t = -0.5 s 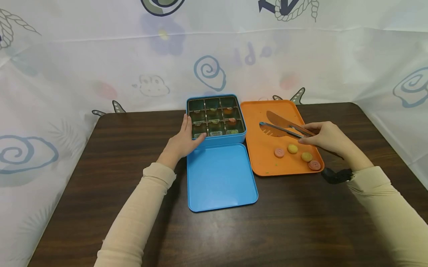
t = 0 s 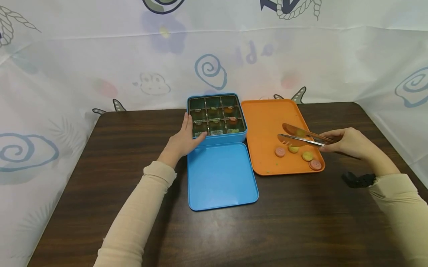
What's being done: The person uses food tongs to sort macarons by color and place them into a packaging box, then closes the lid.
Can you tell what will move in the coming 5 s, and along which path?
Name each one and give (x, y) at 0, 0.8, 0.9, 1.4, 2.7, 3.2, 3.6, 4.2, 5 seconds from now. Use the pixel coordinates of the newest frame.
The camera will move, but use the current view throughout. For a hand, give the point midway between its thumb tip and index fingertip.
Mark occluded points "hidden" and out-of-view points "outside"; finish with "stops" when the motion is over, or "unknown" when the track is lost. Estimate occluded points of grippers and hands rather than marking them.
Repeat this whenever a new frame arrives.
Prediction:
metal food tongs: (317, 139) (322, 147) (322, 147) (323, 146) (287, 122) (270, 123) (264, 125) (261, 126) (264, 123)
yellow macaron: (294, 149) hidden hidden hidden hidden hidden hidden (234, 127) (235, 128)
right hand: (311, 143) (314, 149) (314, 150) (315, 148) (282, 124) (266, 124) (260, 126) (258, 129) (260, 125)

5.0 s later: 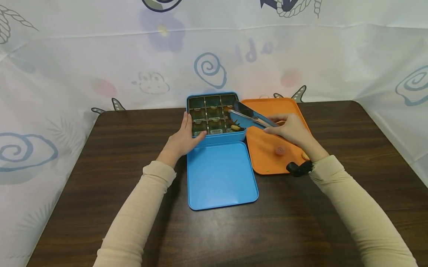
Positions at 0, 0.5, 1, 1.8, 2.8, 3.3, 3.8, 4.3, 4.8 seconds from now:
metal food tongs: (263, 122) (279, 123) (294, 132) (305, 145) (308, 149) (309, 149) (307, 144) (297, 132) (272, 120)
pink macaron: (280, 151) (280, 151) (280, 151) (280, 151) (280, 151) (279, 151) (277, 146) (269, 131) hidden
right hand: (260, 125) (273, 125) (286, 133) (299, 146) (301, 150) (302, 150) (300, 146) (292, 134) (268, 122)

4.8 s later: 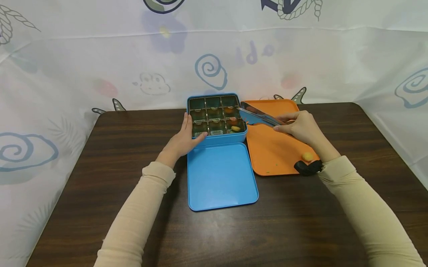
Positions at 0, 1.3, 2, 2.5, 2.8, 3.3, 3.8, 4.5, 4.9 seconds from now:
metal food tongs: (273, 122) (253, 118) (276, 114) (268, 112) (263, 113) (259, 112) (254, 109) (239, 103) (249, 99)
right hand: (268, 124) (251, 122) (267, 116) (255, 118) (250, 120) (249, 116) (236, 111) (223, 109) (235, 104)

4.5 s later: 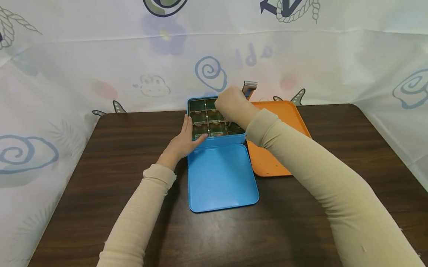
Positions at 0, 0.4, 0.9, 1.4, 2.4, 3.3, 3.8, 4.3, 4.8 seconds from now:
metal food tongs: (239, 105) (249, 101) (261, 97) (254, 96) (228, 109) (263, 112) (305, 137) (326, 149) (332, 152)
yellow macaron: hidden hidden (232, 126) (211, 105) (197, 111) stops
right hand: (223, 111) (235, 105) (248, 102) (242, 96) (220, 108) (256, 116) (296, 139) (319, 152) (326, 154)

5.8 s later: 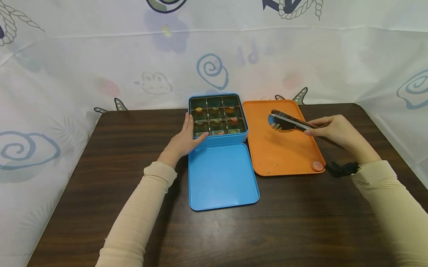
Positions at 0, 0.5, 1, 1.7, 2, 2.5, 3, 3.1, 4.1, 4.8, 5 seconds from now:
metal food tongs: (306, 126) (268, 106) (237, 103) (223, 110) (229, 107) (258, 103) (298, 118) (303, 122) (343, 159) (344, 158) (343, 155)
yellow macaron: (278, 125) hidden hidden (199, 119) stops
pink macaron: (317, 166) (317, 166) (317, 166) (317, 166) (317, 166) (317, 166) (317, 166) (317, 166) (317, 166) (314, 159) (312, 155)
right hand: (298, 127) (263, 108) (234, 105) (219, 112) (223, 108) (253, 106) (291, 121) (295, 124) (336, 160) (338, 159) (336, 155)

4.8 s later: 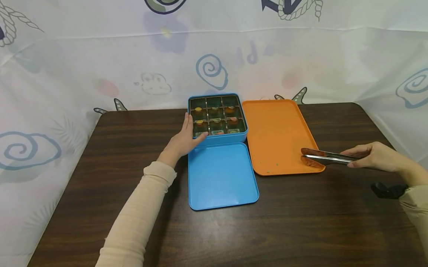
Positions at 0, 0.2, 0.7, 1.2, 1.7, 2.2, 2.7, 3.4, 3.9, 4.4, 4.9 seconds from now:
metal food tongs: (342, 159) (341, 156) (322, 129) (277, 112) (241, 116) (226, 124) (226, 123) (243, 116) (276, 113) (317, 117) (336, 126)
pink macaron: (312, 160) (310, 156) (290, 124) (247, 118) (206, 112) (200, 125) hidden hidden hidden hidden hidden
right hand: (336, 159) (334, 156) (314, 130) (271, 113) (236, 117) (222, 125) (222, 124) (239, 118) (272, 112) (310, 112) (330, 123)

